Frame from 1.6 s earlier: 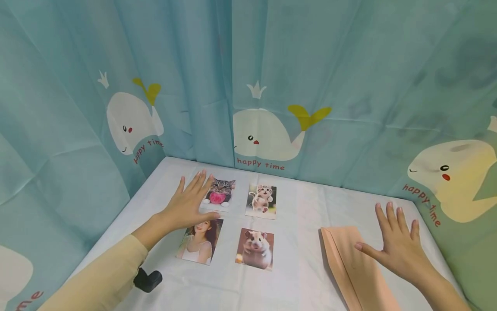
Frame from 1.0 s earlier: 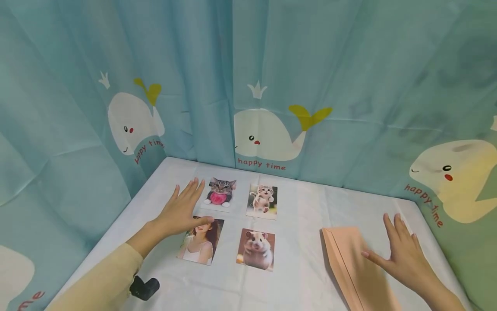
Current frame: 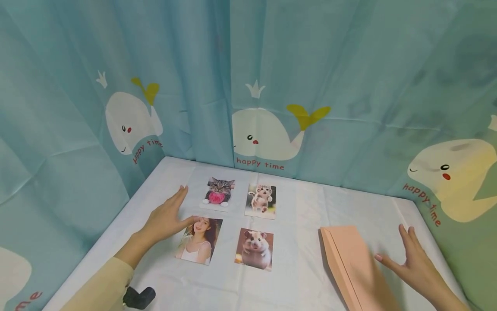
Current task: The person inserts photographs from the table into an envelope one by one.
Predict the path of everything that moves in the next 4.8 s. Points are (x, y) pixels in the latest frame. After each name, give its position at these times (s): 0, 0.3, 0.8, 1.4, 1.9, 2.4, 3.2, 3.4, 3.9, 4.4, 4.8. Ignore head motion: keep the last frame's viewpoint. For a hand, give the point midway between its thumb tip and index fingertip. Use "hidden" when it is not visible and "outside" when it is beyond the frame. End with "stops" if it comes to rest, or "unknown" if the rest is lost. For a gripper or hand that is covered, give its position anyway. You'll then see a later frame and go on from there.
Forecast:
pink envelope: (355, 270) (355, 270) (355, 270) (355, 270) (355, 270) (352, 270) (350, 269) (351, 269) (350, 270) (348, 256) (346, 245)
photo of a woman: (198, 240) (198, 240) (198, 240) (198, 240) (198, 240) (200, 239) (201, 238) (201, 238) (202, 236) (198, 233) (203, 230)
left hand: (191, 204) (189, 206) (186, 216) (184, 227) (188, 231) (189, 234) (188, 240) (188, 241) (189, 241) (186, 237) (190, 232)
right hand: (393, 239) (393, 243) (389, 254) (393, 270) (387, 281) (381, 290) (382, 296) stops

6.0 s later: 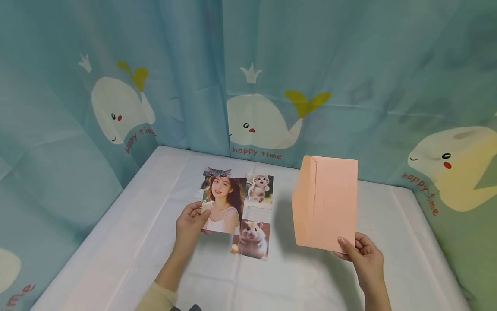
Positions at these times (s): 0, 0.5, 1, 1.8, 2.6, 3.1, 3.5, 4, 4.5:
pink envelope: (326, 204) (320, 196) stops
photo of a woman: (222, 205) (239, 199) (260, 199) (279, 197) (281, 186) (282, 182) (282, 183) (284, 181) (286, 182)
left hand: (206, 208) (222, 209) (243, 209) (261, 206) (264, 195) (265, 192) (266, 193) stops
right hand: (344, 238) (333, 230) (331, 230) (327, 231) stops

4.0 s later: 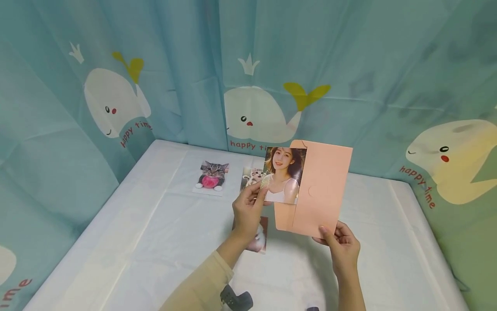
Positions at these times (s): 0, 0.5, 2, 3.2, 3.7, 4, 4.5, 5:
pink envelope: (316, 187) (318, 187) (314, 186) (315, 185) (317, 187) (327, 191) (320, 196) (322, 197)
photo of a woman: (283, 175) (285, 175) (289, 175) (302, 166) (305, 176) (317, 179) (309, 184) (311, 185)
left hand: (265, 188) (267, 187) (276, 189) (297, 187) (294, 193) (277, 195) (251, 194) (225, 187)

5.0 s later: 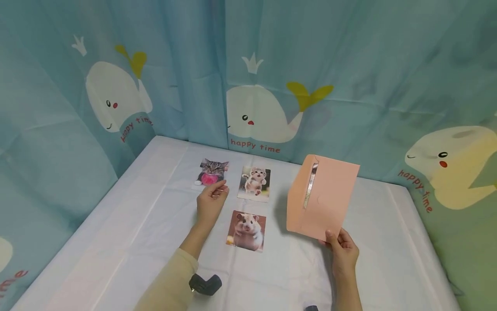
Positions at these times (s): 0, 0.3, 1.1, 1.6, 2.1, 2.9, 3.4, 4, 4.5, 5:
photo of a tabby cat with a pink heart: (211, 174) (211, 174) (211, 174) (210, 173) (210, 171) (209, 173) (217, 170) (233, 183) (258, 187) (273, 188)
left hand: (224, 185) (210, 178) (197, 177) (199, 183) (197, 183) (197, 184) (207, 187) (222, 199) (244, 202) (260, 206)

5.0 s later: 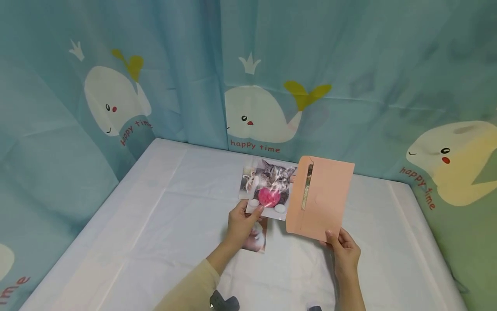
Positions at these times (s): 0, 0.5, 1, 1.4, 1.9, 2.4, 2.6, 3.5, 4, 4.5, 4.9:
photo of a tabby cat with a pink heart: (272, 189) (283, 194) (284, 192) (288, 188) (292, 182) (295, 183) (296, 184) (298, 184) (296, 185) (297, 185) (301, 186)
left hand: (260, 206) (271, 211) (273, 209) (276, 205) (280, 200) (284, 200) (286, 201) (285, 195) stops

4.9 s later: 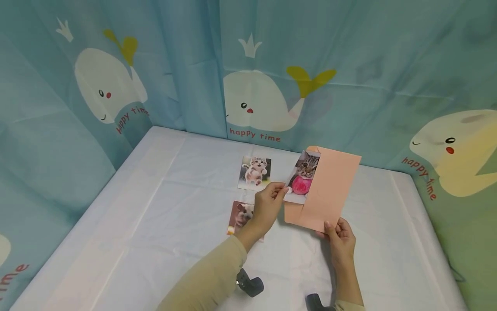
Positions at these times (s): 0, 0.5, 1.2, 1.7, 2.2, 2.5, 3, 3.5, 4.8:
pink envelope: (323, 189) (324, 188) (323, 187) (325, 187) (325, 188) (324, 188) (324, 187) (327, 187) (332, 185)
photo of a tabby cat with a pink heart: (302, 177) (303, 174) (307, 174) (309, 175) (309, 174) (309, 175) (311, 172) (314, 172) (320, 168)
left hand: (287, 188) (288, 184) (296, 186) (302, 188) (301, 182) (302, 182) (303, 184) (306, 191) (311, 194)

